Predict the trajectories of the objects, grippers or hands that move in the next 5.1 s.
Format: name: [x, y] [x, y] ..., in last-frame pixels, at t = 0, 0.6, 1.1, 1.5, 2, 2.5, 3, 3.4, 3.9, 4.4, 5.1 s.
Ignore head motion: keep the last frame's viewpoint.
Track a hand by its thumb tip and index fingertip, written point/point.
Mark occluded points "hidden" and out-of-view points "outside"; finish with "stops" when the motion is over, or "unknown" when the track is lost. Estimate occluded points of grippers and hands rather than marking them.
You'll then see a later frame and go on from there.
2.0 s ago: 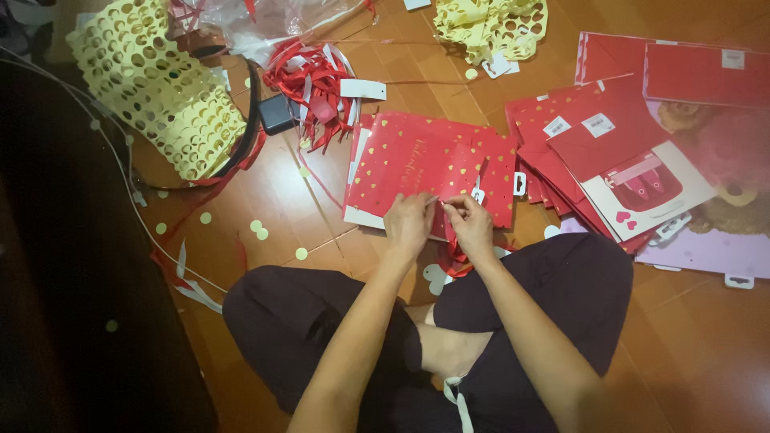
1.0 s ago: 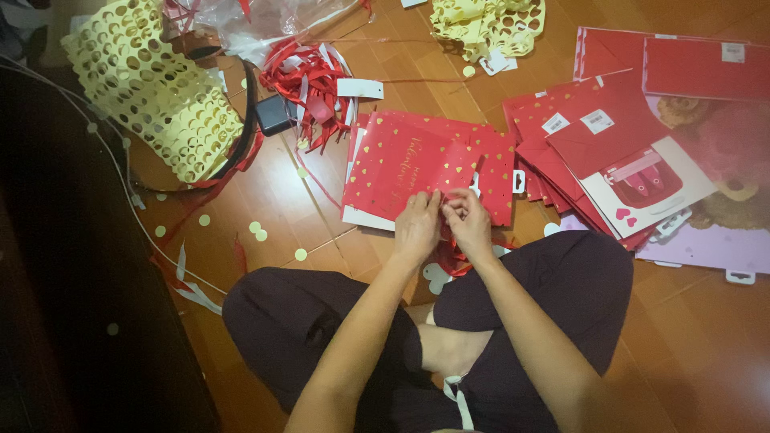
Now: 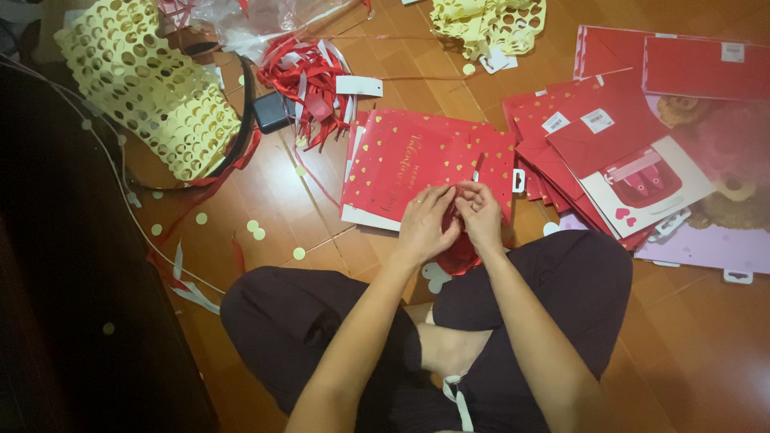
red gift bag with gold hearts: [415, 165] [414, 166] [415, 165] [414, 164] [416, 165] [415, 165] [415, 164] [415, 164] [412, 165] [409, 168] [403, 194]
red ribbon handle: [454, 221] [457, 229] [448, 223] [447, 220] [442, 218] [441, 211] [421, 198] [401, 189] [420, 194] [440, 178] [450, 199]
left hand: [452, 220]/[449, 191] [439, 202]/[440, 189] [441, 205]/[442, 191] [443, 205]/[441, 198] [443, 203]/[436, 201] [438, 202]/[435, 200] [376, 167]/[378, 172] [350, 164]/[356, 163] [394, 164]/[403, 163] [432, 157]/[433, 145] [461, 174]/[450, 174]
right hand: [458, 199]/[461, 185] [455, 200]/[453, 193] [448, 206]/[452, 182] [448, 206]/[447, 194] [449, 208]/[445, 198] [447, 212]/[449, 202] [445, 213]/[445, 206] [444, 213]/[447, 204] [448, 206]/[446, 193] [449, 207]/[449, 200] [434, 217]/[443, 210]

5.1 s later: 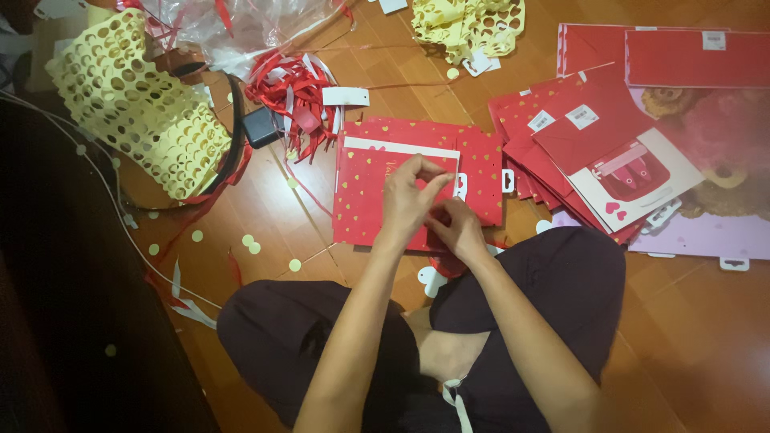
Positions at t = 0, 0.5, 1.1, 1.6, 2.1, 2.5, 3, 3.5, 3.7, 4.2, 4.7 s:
red ribbon handle: [440, 202] [434, 201] [441, 210] [439, 208] [439, 210] [430, 214] [476, 187] [482, 196] [469, 210] [443, 212] [416, 209]
left hand: [448, 177]/[437, 177] [430, 176]/[431, 171] [441, 196]/[436, 193] [437, 202]/[436, 200] [440, 202]/[435, 202] [398, 178]/[420, 191] [405, 182]/[423, 195] [458, 231]/[434, 196] [448, 223]/[431, 216] [447, 229]/[437, 229] [422, 222]/[410, 227]
right hand: [426, 220]/[435, 213] [433, 217]/[436, 206] [462, 197]/[458, 192] [464, 196]/[450, 195] [450, 205]/[449, 200] [451, 206]/[453, 202] [528, 172]/[524, 169] [518, 176]/[508, 177] [502, 183]/[495, 183] [450, 222]/[448, 199] [458, 220]/[444, 223]

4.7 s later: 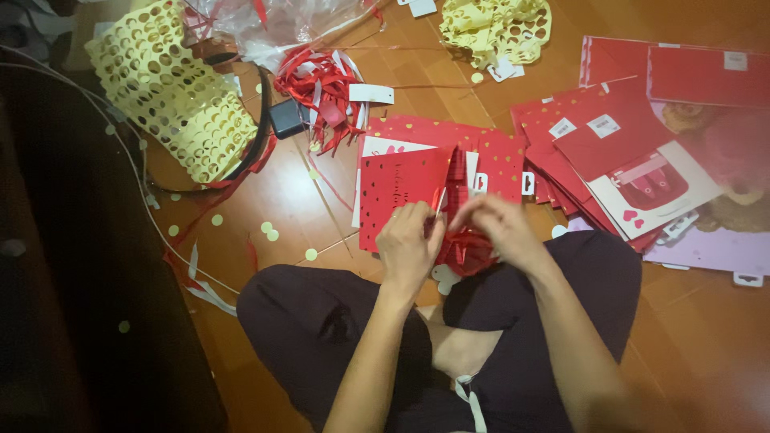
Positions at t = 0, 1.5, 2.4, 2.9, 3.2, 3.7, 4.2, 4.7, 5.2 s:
red ribbon handle: hidden hidden [464, 258] [486, 241] [478, 237] [471, 239] [463, 234] [457, 230] [440, 212]
left hand: [442, 216]/[431, 220] [448, 203]/[449, 196] [460, 221]/[431, 202] [462, 220]/[436, 202] [454, 218]/[447, 209] [449, 217]/[452, 209] [458, 219]/[457, 207] [451, 216]/[451, 215] [417, 202]/[417, 202]
right hand: [476, 218]/[461, 220] [474, 222]/[476, 217] [460, 254]/[462, 253] [484, 210]/[479, 205] [479, 210]/[473, 207] [466, 214]/[462, 209] [465, 217]/[467, 212] [462, 216]/[468, 200] [457, 222]/[455, 213]

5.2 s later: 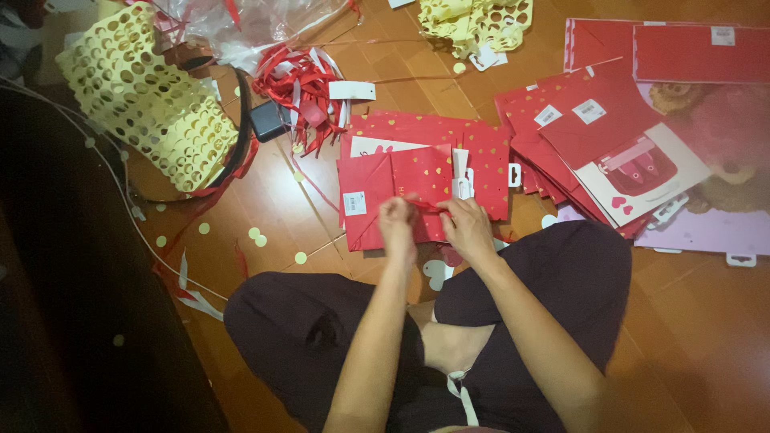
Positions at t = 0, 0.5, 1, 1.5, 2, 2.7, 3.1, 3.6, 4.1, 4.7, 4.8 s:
red gift bag with gold hearts: [397, 197] [398, 199] [398, 201] [399, 201] [397, 205] [398, 205] [398, 204] [399, 204] [398, 208] [397, 225] [397, 225]
red ribbon handle: [425, 207] [417, 191] [428, 183] [414, 186] [446, 190] [451, 198] [439, 210] [441, 207] [440, 209] [439, 227] [438, 227]
left hand: [401, 197]/[402, 196] [376, 167]/[378, 165] [400, 148]/[404, 143] [398, 152]/[402, 146] [445, 157]/[440, 158] [464, 163]/[453, 161] [451, 167]/[444, 166] [438, 191]/[436, 185] [435, 195]/[433, 195] [439, 203]/[435, 202] [439, 203]/[437, 204]
right hand: [443, 216]/[440, 207] [447, 216]/[447, 199] [448, 216]/[448, 198] [442, 218]/[445, 204] [451, 208]/[445, 213] [451, 207]/[445, 214] [437, 219]/[443, 205] [452, 205]/[457, 182] [451, 209]/[452, 184] [450, 209]/[445, 201] [452, 211]/[450, 203]

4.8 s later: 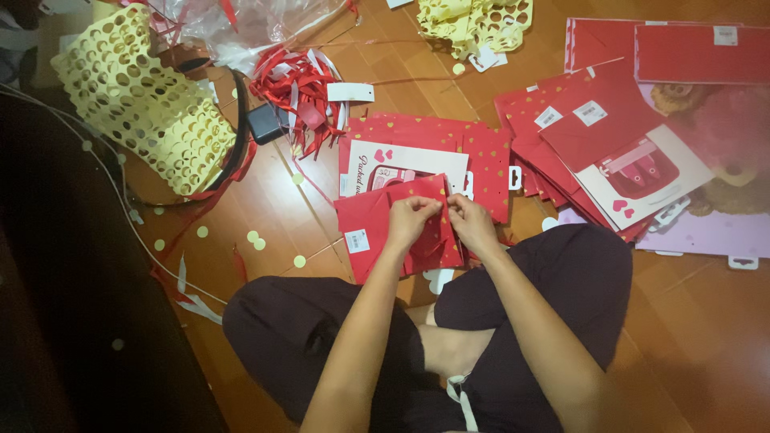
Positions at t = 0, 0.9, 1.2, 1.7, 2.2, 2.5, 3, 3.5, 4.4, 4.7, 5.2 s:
red gift bag with gold hearts: [396, 226] [414, 229] [412, 233] [408, 231] [405, 228] [451, 222] [442, 236] [455, 198] [633, 177] stops
white 'Packed with Love' gift bag: [404, 170] [404, 170] [404, 170] [404, 170] [404, 170] [404, 170] [404, 170] [404, 170] [395, 186] [386, 181] [381, 183]
red ribbon handle: [437, 229] [504, 186] [491, 197] [466, 214] [455, 211] [447, 209] [427, 205] [505, 190] hidden hidden hidden
red ribbon handle: hidden hidden hidden hidden hidden hidden hidden hidden hidden [456, 237] [447, 224]
left hand: [438, 204]/[436, 205] [402, 185]/[427, 191] [463, 217]/[436, 184] [442, 209]/[420, 183] [445, 220]/[428, 175] [440, 232]/[431, 179] [423, 214]/[396, 165] [381, 203]/[368, 178] [444, 228]/[426, 178] [435, 227]/[417, 178] [442, 214]/[446, 203]
right hand: [450, 212]/[449, 205] [546, 174]/[545, 172] [511, 180]/[504, 176] [476, 197]/[471, 195] [457, 232]/[445, 205] [451, 246]/[451, 241] [434, 277]/[482, 197] [506, 223]/[515, 186] [478, 219]/[477, 216] [451, 254]/[461, 242] [448, 221]/[445, 222]

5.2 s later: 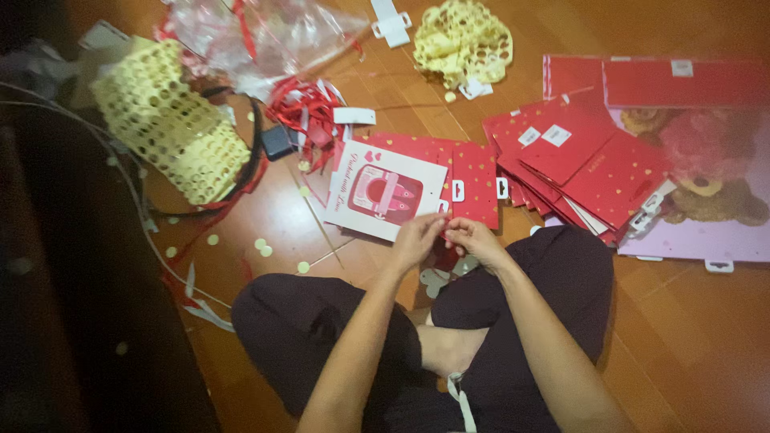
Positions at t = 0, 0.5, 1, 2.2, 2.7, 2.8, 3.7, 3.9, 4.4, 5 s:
white 'Packed with Love' gift bag: [385, 194] [385, 194] [385, 194] [404, 212] [407, 215] [410, 219] [416, 217] [414, 216] [418, 211] [420, 216]
red ribbon handle: [446, 235] [444, 241] [437, 246] [510, 275] [477, 263] [472, 261] [465, 265] [467, 264] [454, 230] [472, 230]
left hand: [442, 224]/[446, 214] [437, 209]/[426, 188] [430, 206]/[416, 164] [454, 261]/[436, 226] [441, 239]/[438, 233] [441, 237]/[441, 236] [451, 238]/[453, 228] [451, 237]/[451, 231] [454, 234]/[444, 225] [471, 284]/[467, 267]
right hand: [448, 233]/[445, 234] [447, 223]/[445, 219] [448, 282]/[447, 282] [487, 231]/[481, 232] [467, 231]/[464, 228] [463, 234]/[461, 231] [459, 238]/[465, 237] [464, 237]/[469, 229] [459, 233]/[455, 227] [464, 226]/[465, 222]

